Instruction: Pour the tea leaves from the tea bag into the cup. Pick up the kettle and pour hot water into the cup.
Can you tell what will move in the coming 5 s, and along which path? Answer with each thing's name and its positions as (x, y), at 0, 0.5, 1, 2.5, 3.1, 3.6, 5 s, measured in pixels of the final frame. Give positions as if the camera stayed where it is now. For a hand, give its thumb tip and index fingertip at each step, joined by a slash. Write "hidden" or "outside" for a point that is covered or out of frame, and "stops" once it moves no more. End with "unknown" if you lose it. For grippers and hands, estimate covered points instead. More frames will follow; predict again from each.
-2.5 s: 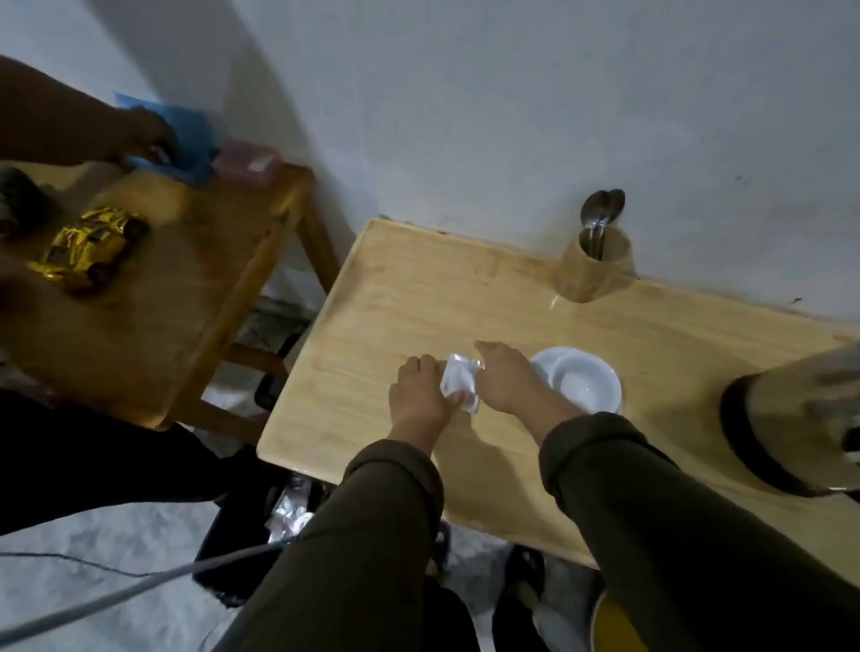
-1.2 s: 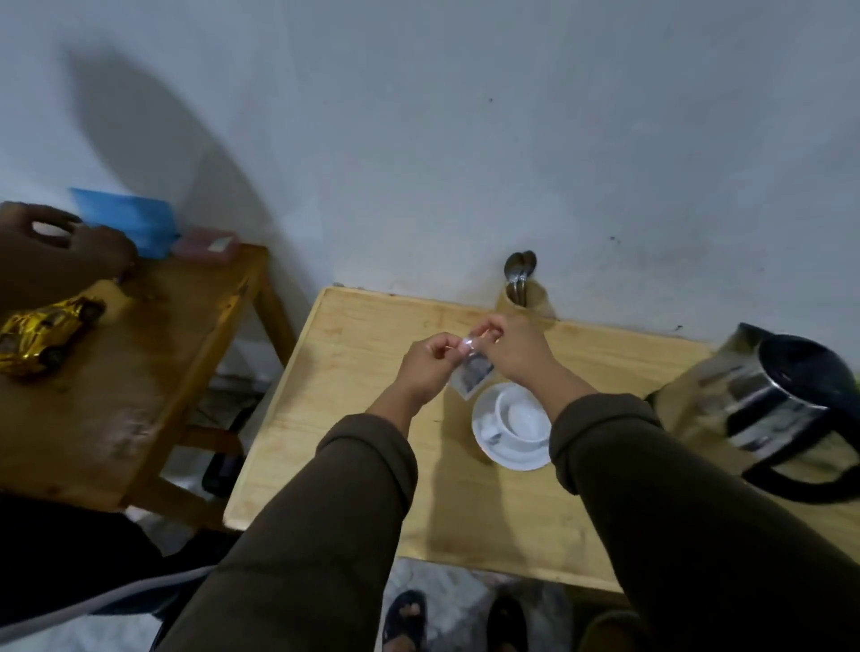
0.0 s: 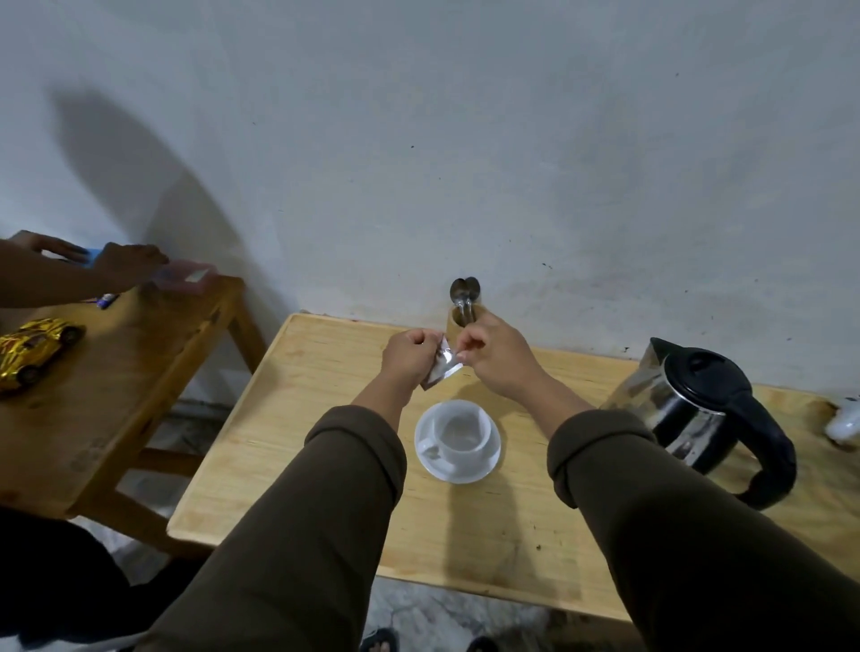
silver foil tea sachet: (442, 363) (442, 367) (446, 410) (462, 409) (460, 417) (457, 416) (367, 442)
left hand: (436, 334)/(447, 348) (431, 340)/(446, 360) (443, 400)/(440, 409) (451, 379)/(444, 413) (444, 414)/(439, 413) (435, 426)/(441, 420) (339, 457)/(345, 470)
right hand: (458, 354)/(455, 355) (467, 361)/(465, 363) (470, 431)/(458, 415) (475, 418)/(483, 421) (478, 421)/(477, 424) (485, 408)/(482, 386) (373, 464)/(373, 472)

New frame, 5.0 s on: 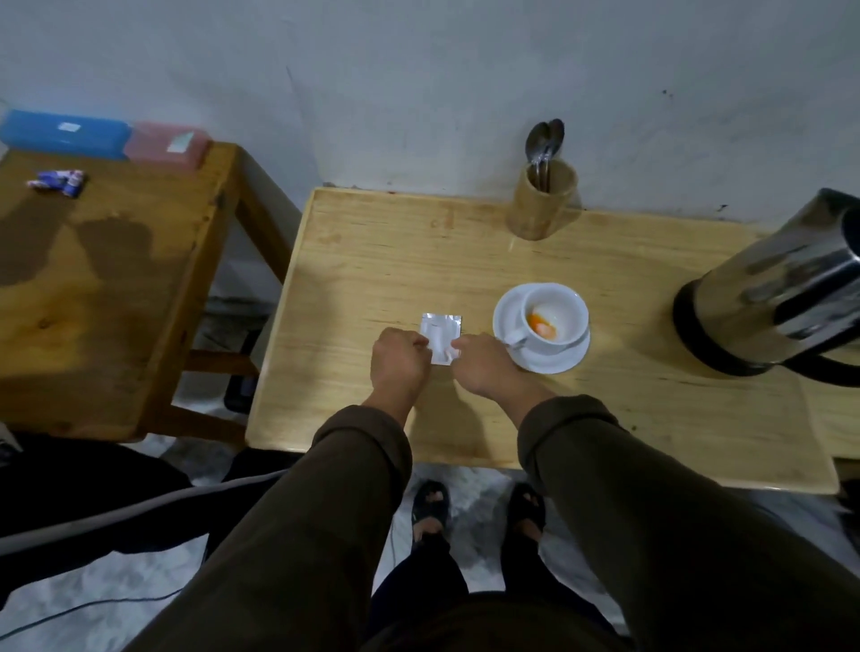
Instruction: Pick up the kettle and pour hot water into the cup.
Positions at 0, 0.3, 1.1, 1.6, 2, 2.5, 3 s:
steel electric kettle with black handle: (782, 293) (782, 293) (755, 274) (735, 271) (726, 274) (676, 304) (670, 301)
left hand: (415, 356)/(423, 369) (441, 350)/(428, 336) (591, 413)/(550, 405) (580, 408)/(551, 402) (593, 379)/(524, 346) (542, 351)/(505, 327) (514, 331)/(505, 330)
right hand: (461, 362)/(458, 370) (487, 326)/(465, 316) outside outside outside (844, 293)/(828, 280) (787, 269)/(786, 259)

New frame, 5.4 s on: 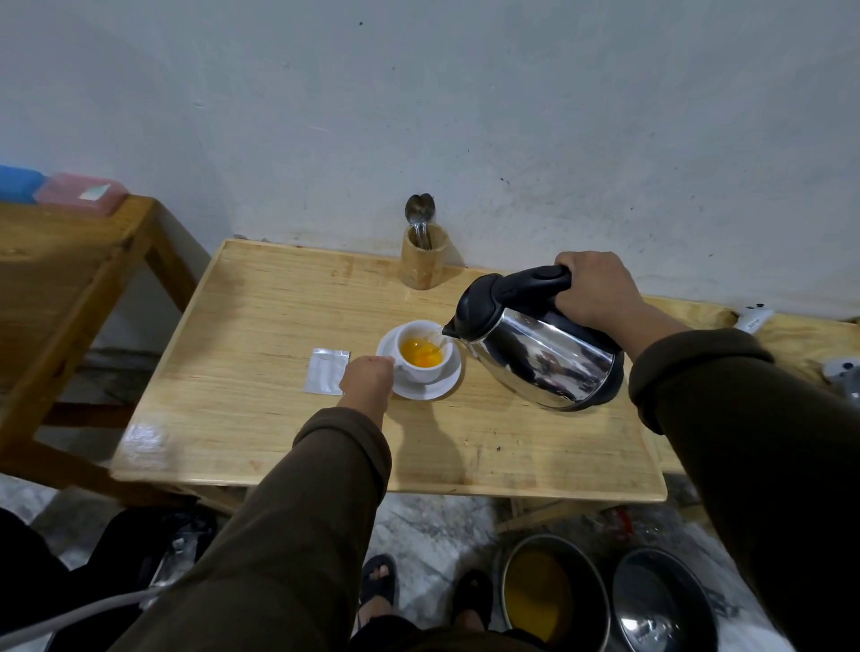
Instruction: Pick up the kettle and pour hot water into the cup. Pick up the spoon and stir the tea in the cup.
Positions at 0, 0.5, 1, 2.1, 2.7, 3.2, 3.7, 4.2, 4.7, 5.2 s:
steel electric kettle with black handle: (536, 340) (540, 340) (541, 339) (562, 325) (637, 321) (628, 320) (626, 330) (583, 367) stops
left hand: (399, 375)/(387, 363) (395, 376)/(384, 357) (398, 376)/(386, 362) (410, 393)/(390, 392) (450, 406)/(400, 389) (454, 407)/(401, 389) (455, 405)/(403, 387) (452, 390)/(412, 379) (419, 368)/(364, 372) (405, 342)/(399, 365)
right hand: (565, 288)/(562, 283) (568, 288)/(565, 284) (569, 289)/(567, 283) (634, 309)/(628, 298) (702, 352)/(702, 328) (688, 352)/(692, 334) (679, 369)/(687, 353) (643, 386)/(686, 395) (518, 341)/(519, 352) (447, 238)/(451, 245)

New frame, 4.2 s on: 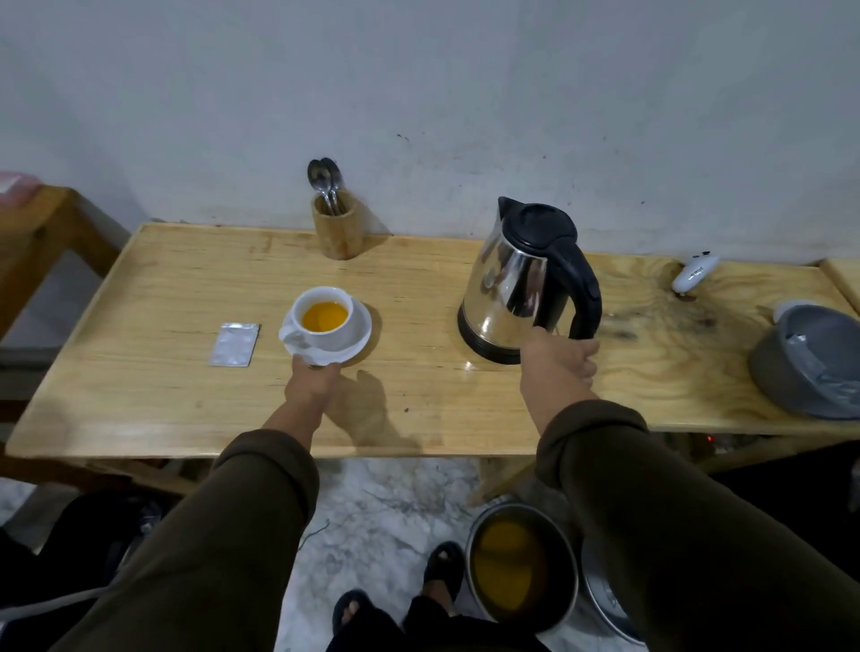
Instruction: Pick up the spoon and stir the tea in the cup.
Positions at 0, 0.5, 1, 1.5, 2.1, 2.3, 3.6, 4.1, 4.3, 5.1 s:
metal spoon: (322, 188) (322, 188) (322, 188) (323, 187) (326, 191) (322, 191) (336, 249) (341, 267) (345, 281) (326, 302)
left hand: (344, 353)/(316, 347) (309, 332)/(263, 341) (296, 307)/(302, 334) (296, 325)/(285, 340) (296, 327)/(289, 338) (295, 327)/(288, 337) (296, 319)/(298, 336) (298, 328)/(298, 332) stops
right hand: (531, 334)/(583, 342) (399, 297)/(400, 308) (333, 199)/(345, 207) (323, 195)/(337, 197) (331, 196)/(338, 201) (329, 196)/(339, 199) (329, 240)/(320, 239) (322, 260)/(321, 276) (337, 263)/(336, 285) (318, 282)/(324, 299)

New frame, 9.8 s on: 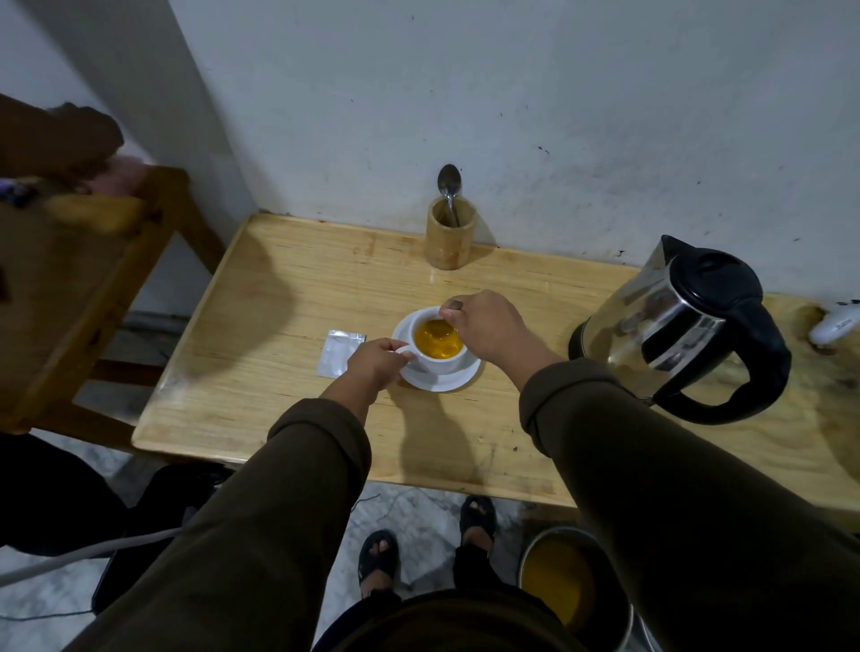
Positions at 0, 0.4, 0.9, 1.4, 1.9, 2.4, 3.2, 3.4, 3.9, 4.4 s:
metal spoon: (447, 319) (451, 321) (449, 325) (444, 323) (439, 325) (436, 325) (438, 335) (447, 340) (450, 375) (454, 393)
right hand: (450, 307)/(446, 316) (448, 306)/(452, 317) (449, 311)/(453, 327) (445, 312)/(445, 333) (440, 312)/(442, 331) (443, 312)/(439, 323) (443, 325)/(437, 329) (449, 331)/(444, 335) (459, 383)/(445, 377) (454, 419)/(461, 408)

